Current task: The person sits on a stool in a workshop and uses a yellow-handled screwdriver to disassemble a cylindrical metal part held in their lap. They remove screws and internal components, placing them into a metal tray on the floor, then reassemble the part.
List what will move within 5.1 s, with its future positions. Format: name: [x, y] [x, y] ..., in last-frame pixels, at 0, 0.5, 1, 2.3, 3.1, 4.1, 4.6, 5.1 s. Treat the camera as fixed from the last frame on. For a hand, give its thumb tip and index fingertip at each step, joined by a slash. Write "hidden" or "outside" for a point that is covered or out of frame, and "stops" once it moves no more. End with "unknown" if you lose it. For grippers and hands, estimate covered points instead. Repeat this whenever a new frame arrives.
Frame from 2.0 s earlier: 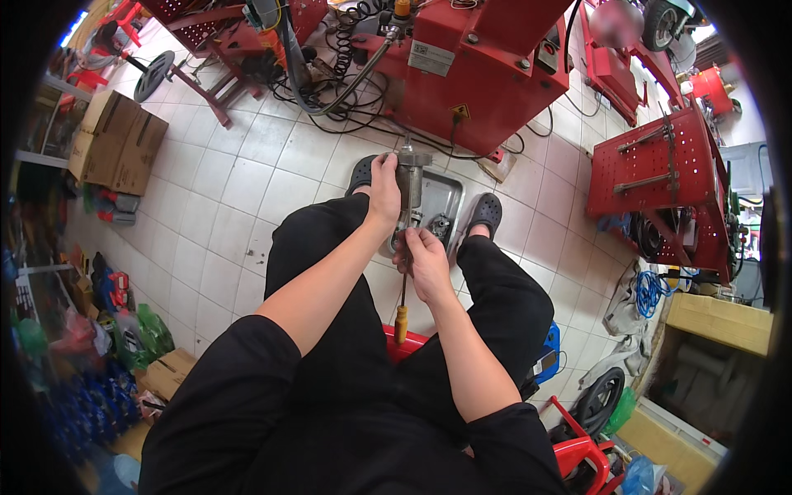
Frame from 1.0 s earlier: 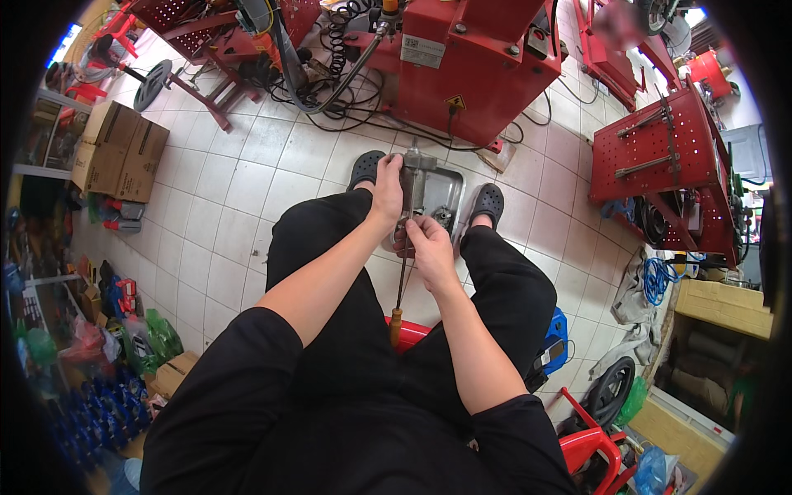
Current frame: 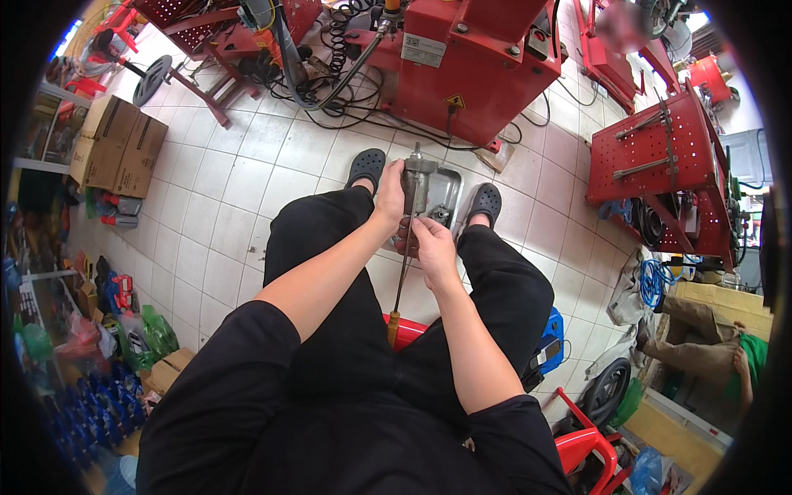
left hand: [396, 161]/[417, 172] [398, 162]/[408, 166] [398, 162]/[408, 167] [400, 161]/[408, 160] [403, 167]/[412, 167] [417, 164]/[404, 164] [412, 168]/[400, 170] [398, 173]/[417, 181]
right hand: [414, 219]/[403, 223] [414, 219]/[402, 221] [414, 218]/[403, 222] [416, 219]/[403, 222] [435, 200]/[441, 201] [435, 179]/[443, 185] [430, 182]/[435, 188] [412, 198]/[423, 194]

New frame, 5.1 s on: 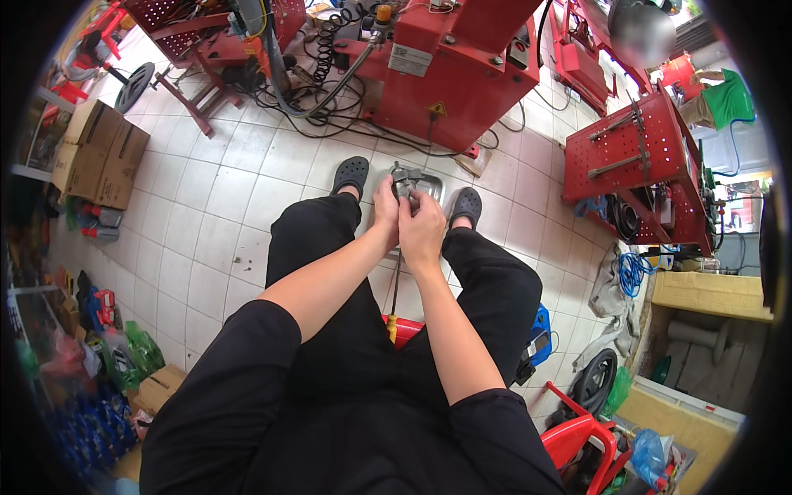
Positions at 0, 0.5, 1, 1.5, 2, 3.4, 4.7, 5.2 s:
cylindrical metal motor: [403, 188] [397, 185] [365, 151] [371, 151] [373, 151] [377, 152] [372, 164] [390, 185]
long yellow-handled screwdriver: [396, 283] [400, 276] [410, 246] [410, 245] [413, 244] [411, 244] [451, 210] [424, 208]
left hand: [387, 177]/[404, 185] [375, 168]/[403, 176] [335, 132]/[366, 141] [347, 127]/[371, 142] [349, 127]/[373, 141] [351, 134]/[381, 142] [348, 152]/[371, 155] [370, 171]/[395, 176]
right hand: [404, 199]/[414, 195] [389, 274]/[392, 283] [408, 238]/[404, 258] [408, 238]/[404, 258] [409, 236]/[406, 257] [404, 230]/[398, 241] [446, 188]/[447, 196] [418, 191]/[420, 196]

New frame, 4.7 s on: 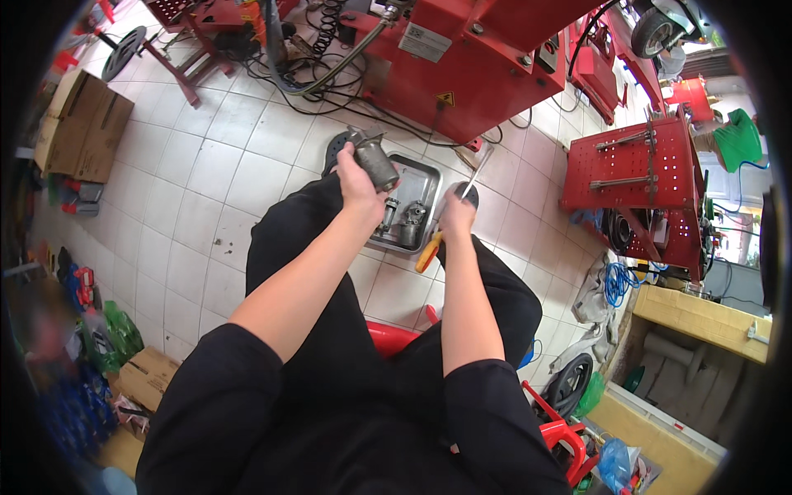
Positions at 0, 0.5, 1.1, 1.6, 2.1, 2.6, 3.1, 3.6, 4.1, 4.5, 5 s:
cylindrical metal motor: [374, 160] [392, 184] [392, 180] [368, 159] [375, 164] [373, 163] [374, 163] stops
long yellow-handled screwdriver: [452, 213] [420, 202] [423, 212] [412, 230] [413, 219] [413, 221] [428, 206] [442, 202] [439, 212] [446, 202] [447, 196]
left hand: [348, 143]/[374, 148] [371, 166]/[398, 174] [370, 161]/[399, 169] [344, 147]/[374, 145] [352, 150]/[383, 150] stops
right hand: [449, 189]/[448, 196] [416, 183]/[417, 189] [430, 198]/[424, 202] [407, 230]/[406, 230] [412, 218]/[406, 217] [413, 221]/[409, 224] [425, 205]/[421, 208] [442, 200]/[441, 200] [438, 214]/[439, 215] [447, 197]/[448, 199] [448, 192]/[450, 194]

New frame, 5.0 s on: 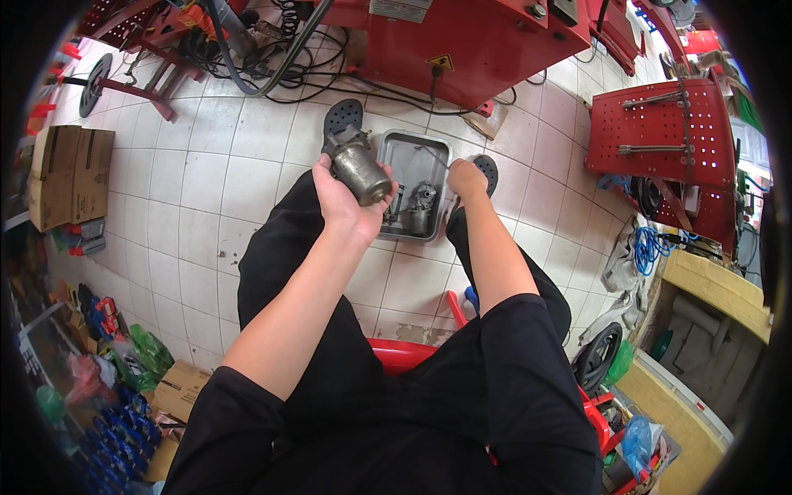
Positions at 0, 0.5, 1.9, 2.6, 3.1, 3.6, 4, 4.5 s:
cylindrical metal motor: [359, 171] [360, 171] [385, 155] [369, 149] [369, 146] [367, 143] [368, 145] [378, 144]
long yellow-handled screwdriver: [455, 174] [458, 170] [438, 246] [412, 273] [404, 276] [410, 269] [405, 263] [401, 272]
left hand: [325, 159]/[365, 150] [327, 157]/[366, 150] [367, 128]/[391, 131] [319, 130]/[361, 113] [321, 127]/[365, 117] [325, 127]/[342, 114] [326, 129]/[346, 118] [337, 127]/[350, 112]
right hand: [456, 170]/[459, 171] [458, 165]/[460, 165] [446, 259]/[434, 273] [409, 263]/[404, 280] [401, 264]/[402, 284] [402, 263]/[403, 273] [400, 258]/[393, 265] [397, 250]/[390, 262]

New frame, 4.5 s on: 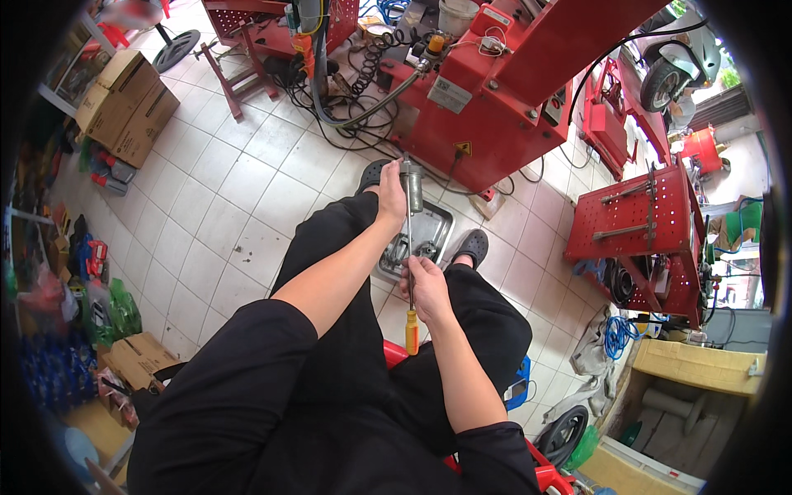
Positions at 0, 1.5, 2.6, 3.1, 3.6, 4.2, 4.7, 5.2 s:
long yellow-handled screwdriver: [411, 272] [408, 279] [435, 287] [427, 276] stops
left hand: [390, 165]/[399, 160] [402, 169]/[412, 165] [402, 168]/[417, 169] [384, 163]/[409, 171] [387, 164]/[410, 171] [384, 165]/[404, 170] stops
right hand: [412, 254]/[404, 264] [412, 249]/[403, 251] [430, 255]/[426, 268] [424, 256]/[416, 268] [424, 254]/[418, 267] unknown

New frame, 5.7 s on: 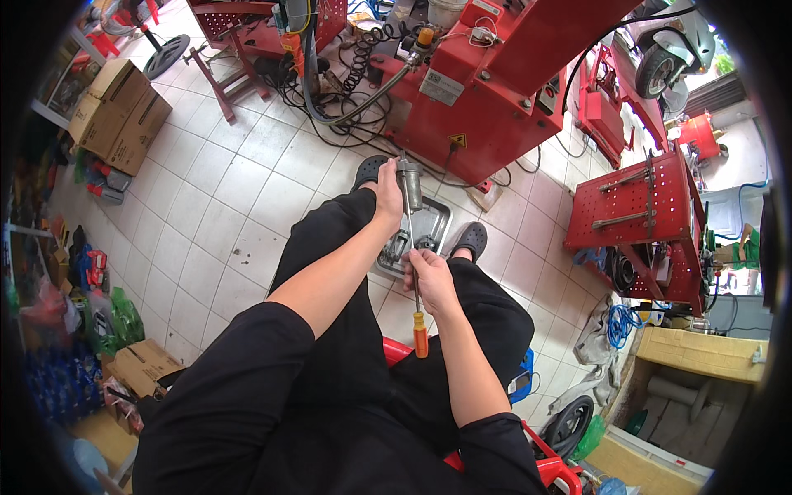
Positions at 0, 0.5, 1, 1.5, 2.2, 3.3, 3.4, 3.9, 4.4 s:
long yellow-handled screwdriver: [415, 272] [408, 273] [408, 275] [407, 277] [431, 211] [443, 219] [444, 218] [443, 219] [440, 211]
left hand: [388, 161]/[401, 160] [393, 162]/[406, 161] [395, 163]/[407, 162] [390, 162]/[406, 163] [402, 179]/[411, 174] [415, 180]/[418, 173] stops
right hand: [410, 250]/[407, 257] [407, 246]/[404, 250] [404, 246]/[405, 252] [402, 248]/[407, 254] [420, 192]/[425, 198] [430, 193]/[433, 197] stops

